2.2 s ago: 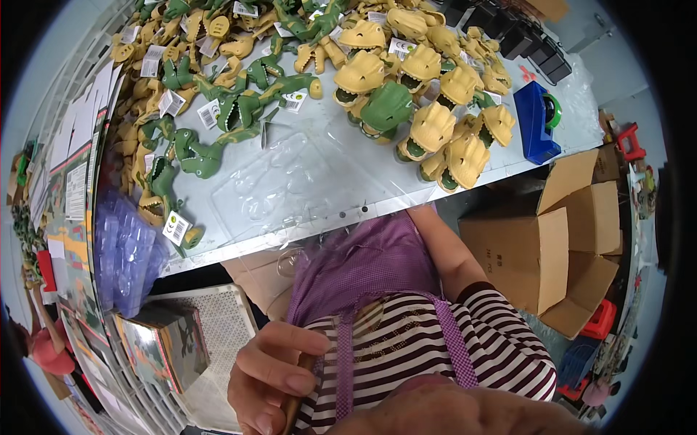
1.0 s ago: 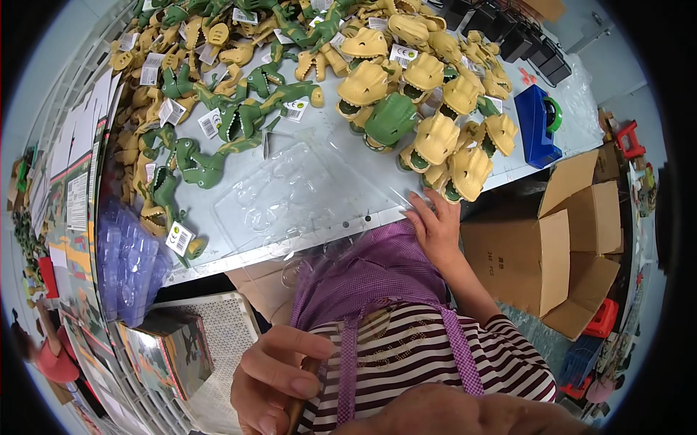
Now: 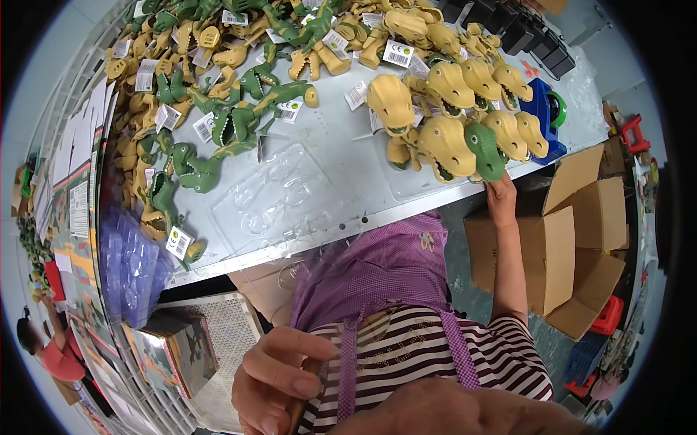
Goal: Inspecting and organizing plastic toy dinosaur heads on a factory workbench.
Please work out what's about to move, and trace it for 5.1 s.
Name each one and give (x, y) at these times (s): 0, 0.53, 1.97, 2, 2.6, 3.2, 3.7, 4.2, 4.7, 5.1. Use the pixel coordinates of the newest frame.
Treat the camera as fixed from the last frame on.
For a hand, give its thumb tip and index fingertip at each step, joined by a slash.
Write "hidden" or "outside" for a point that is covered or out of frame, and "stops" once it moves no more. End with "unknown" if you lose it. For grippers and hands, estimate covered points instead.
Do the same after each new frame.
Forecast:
clear tray of upright toy dinosaurs: (452, 125) (455, 127) (429, 126) (430, 126) (426, 119) stops
green toy dinosaur: hidden hidden hidden hidden hidden hidden hidden (500, 97) (517, 108) (530, 117)
smartphone in brown case: (303, 396) (306, 396) (325, 382) (325, 381) (331, 385) (335, 389) (332, 392) (346, 389) (336, 395) (322, 400)
left hand: (240, 431)/(254, 426) (247, 433)/(261, 424) (256, 417)/(279, 408) (257, 417)/(281, 407) (263, 431)/(295, 415) outside/(294, 419) outside/(291, 424) outside/(313, 424) outside/(298, 428) outside/(286, 432)
right hand: (484, 181)/(482, 169) (488, 172)/(488, 160) (463, 157)/(460, 143) (464, 157)/(461, 142) (498, 123)/(496, 111) (467, 112)/(472, 87) (471, 102)/(477, 82) (495, 133)/(503, 113) (482, 119)/(490, 95) (506, 140)/(516, 127)

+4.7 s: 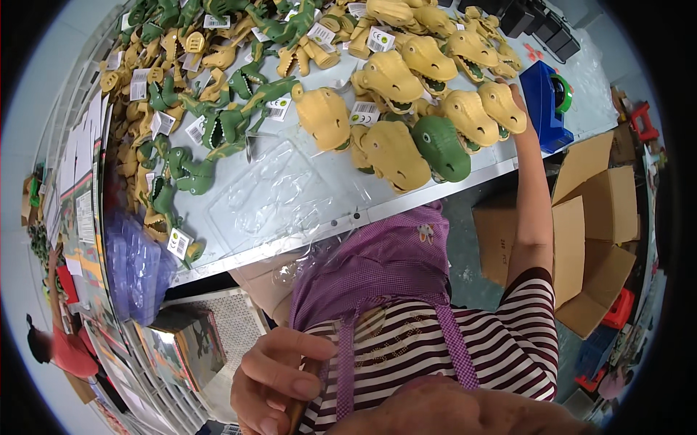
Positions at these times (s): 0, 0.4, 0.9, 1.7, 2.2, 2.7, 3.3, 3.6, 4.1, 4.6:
green toy dinosaur: (516, 91) (532, 100) (554, 217) (271, 147) (259, 130) (245, 127) (234, 145) (230, 129) (246, 156) (223, 196)
smartphone in brown case: (301, 396) (289, 399) (278, 413) (243, 417) (239, 411) (237, 408) (234, 406) (233, 405) (232, 401) (233, 399)
left hand: (246, 431)/(255, 423) (233, 431)/(248, 425) outside/(231, 434) outside/(207, 434) (207, 427)/(203, 428) unknown
right hand: (485, 105)/(492, 79) (509, 128)/(519, 113) (528, 247)/(527, 211) (282, 204)/(280, 173) (259, 162)/(264, 138) (254, 159)/(259, 140) (249, 171)/(252, 149) (232, 165)/(237, 141) (249, 192)/(249, 171) (253, 201)/(242, 181)

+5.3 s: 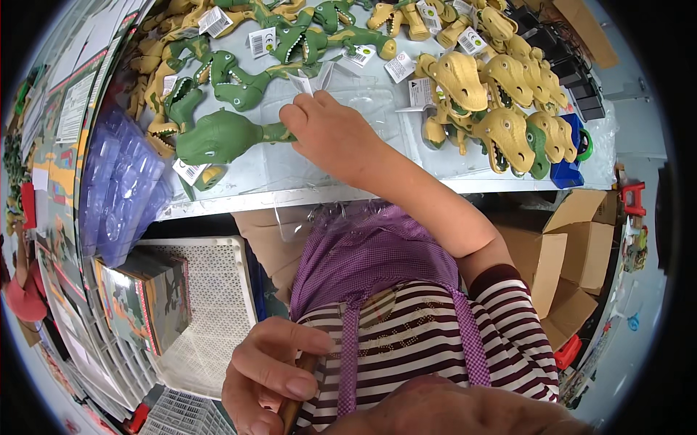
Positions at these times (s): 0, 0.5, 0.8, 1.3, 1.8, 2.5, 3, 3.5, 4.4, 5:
green toy dinosaur: (253, 134) (255, 116) (275, 112) (284, 132) (283, 130) (302, 130) (299, 134) (278, 112) (277, 145) (270, 122)
smartphone in brown case: (295, 394) (294, 387) (299, 381) (320, 394) (315, 405) (326, 407) (321, 405) (319, 407) (326, 404) (314, 398)
left hand: (236, 433)/(247, 433) (241, 431)/(249, 432) (235, 420)/(249, 424) outside outside outside outside outside outside outside
right hand: (300, 144)/(291, 120) (303, 140)/(302, 122) (310, 145)/(310, 118) (310, 151)/(310, 123) (318, 163)/(312, 124) (321, 159)/(315, 118) (343, 152)/(333, 119) (320, 131)/(302, 108) (333, 143)/(324, 102) (278, 151)/(265, 132)

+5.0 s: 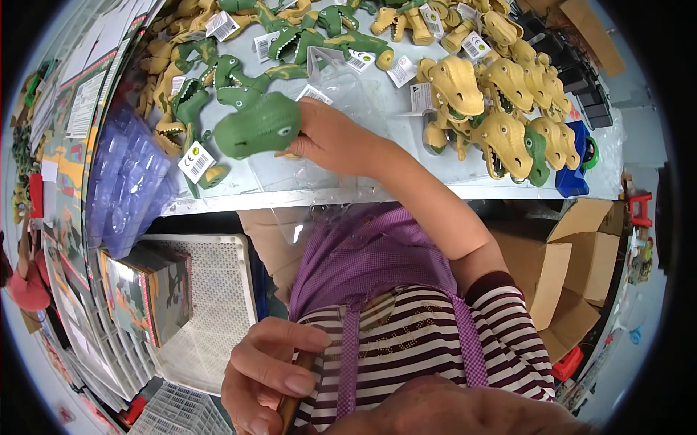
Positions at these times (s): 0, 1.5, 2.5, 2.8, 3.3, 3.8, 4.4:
green toy dinosaur: (272, 125) (264, 147) (273, 151) stops
smartphone in brown case: (293, 391) (312, 395) (297, 400) (295, 404) (298, 403) (300, 401) (304, 393)
left hand: (231, 425)/(251, 427) (244, 431)/(271, 432) (236, 434)/outside outside (231, 433)/outside outside (237, 427)/(260, 429)
right hand: (279, 153)/(267, 135) (289, 159)/(273, 116) (355, 170)/(358, 132) (355, 182)/(357, 148) (351, 179)/(350, 151) (364, 158)/(366, 132) (368, 153)/(372, 127)

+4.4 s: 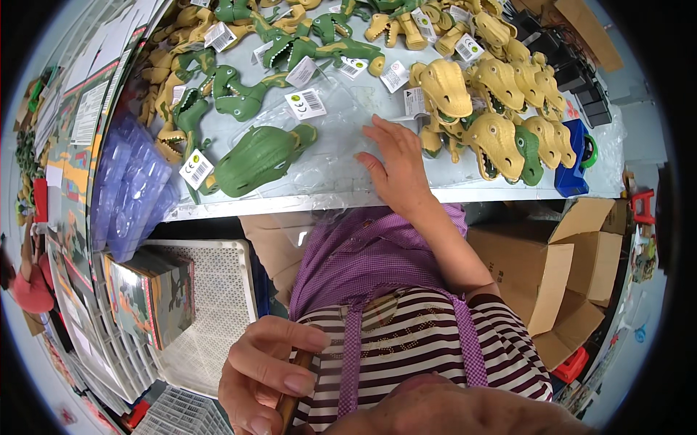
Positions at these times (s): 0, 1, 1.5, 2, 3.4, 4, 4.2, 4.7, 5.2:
smartphone in brown case: (292, 391) (283, 389) (269, 385) (246, 377) (255, 378) (249, 376) (253, 383) (232, 401) (171, 243)
yellow toy dinosaur: (383, 27) (383, 27) (387, 27) (390, 26) outside (341, 30) stops
left hand: (227, 422)/(246, 424) (230, 422)/(237, 420) (219, 416)/(222, 414) (199, 407)/(196, 401) (207, 406)/(205, 399) (206, 408)/(203, 401) (210, 416)/(208, 411) (234, 434)/(204, 387) (151, 295)/(166, 218)
right hand: (363, 158)/(366, 132) (354, 120)/(359, 87) (342, 25)/outside (364, 26)/(368, 11) outside (320, 43)/(320, 26) (351, 135)/(351, 117) (368, 224)/(372, 212) (313, 285)/(303, 277)

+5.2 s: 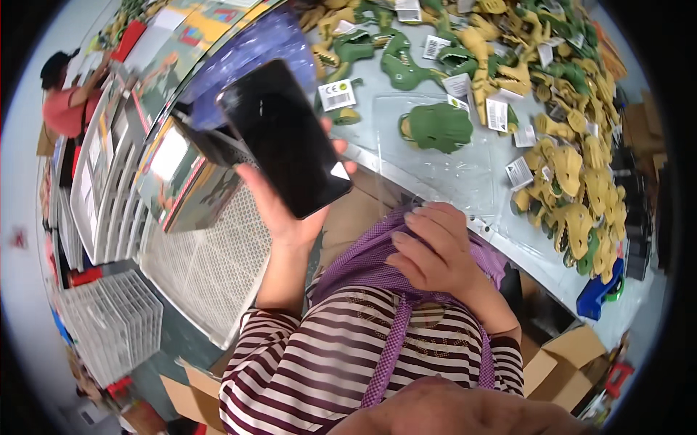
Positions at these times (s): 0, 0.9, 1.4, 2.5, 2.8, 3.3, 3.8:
smartphone in brown case: (285, 138) (303, 143) (297, 142) (299, 155) (294, 158) (295, 153) (299, 153)
left hand: (227, 170)/(294, 114) (250, 173)/(321, 124) (244, 174)/(315, 120) (240, 176)/(324, 128) (239, 177)/(312, 124) (242, 166)/(308, 120) (248, 161)/(312, 120)
right hand: (388, 254)/(396, 240) (346, 262)/(358, 226) (350, 268)/(360, 234) (360, 266)/(373, 229) (363, 266)/(376, 229) (371, 262)/(381, 224) (370, 258)/(377, 226)

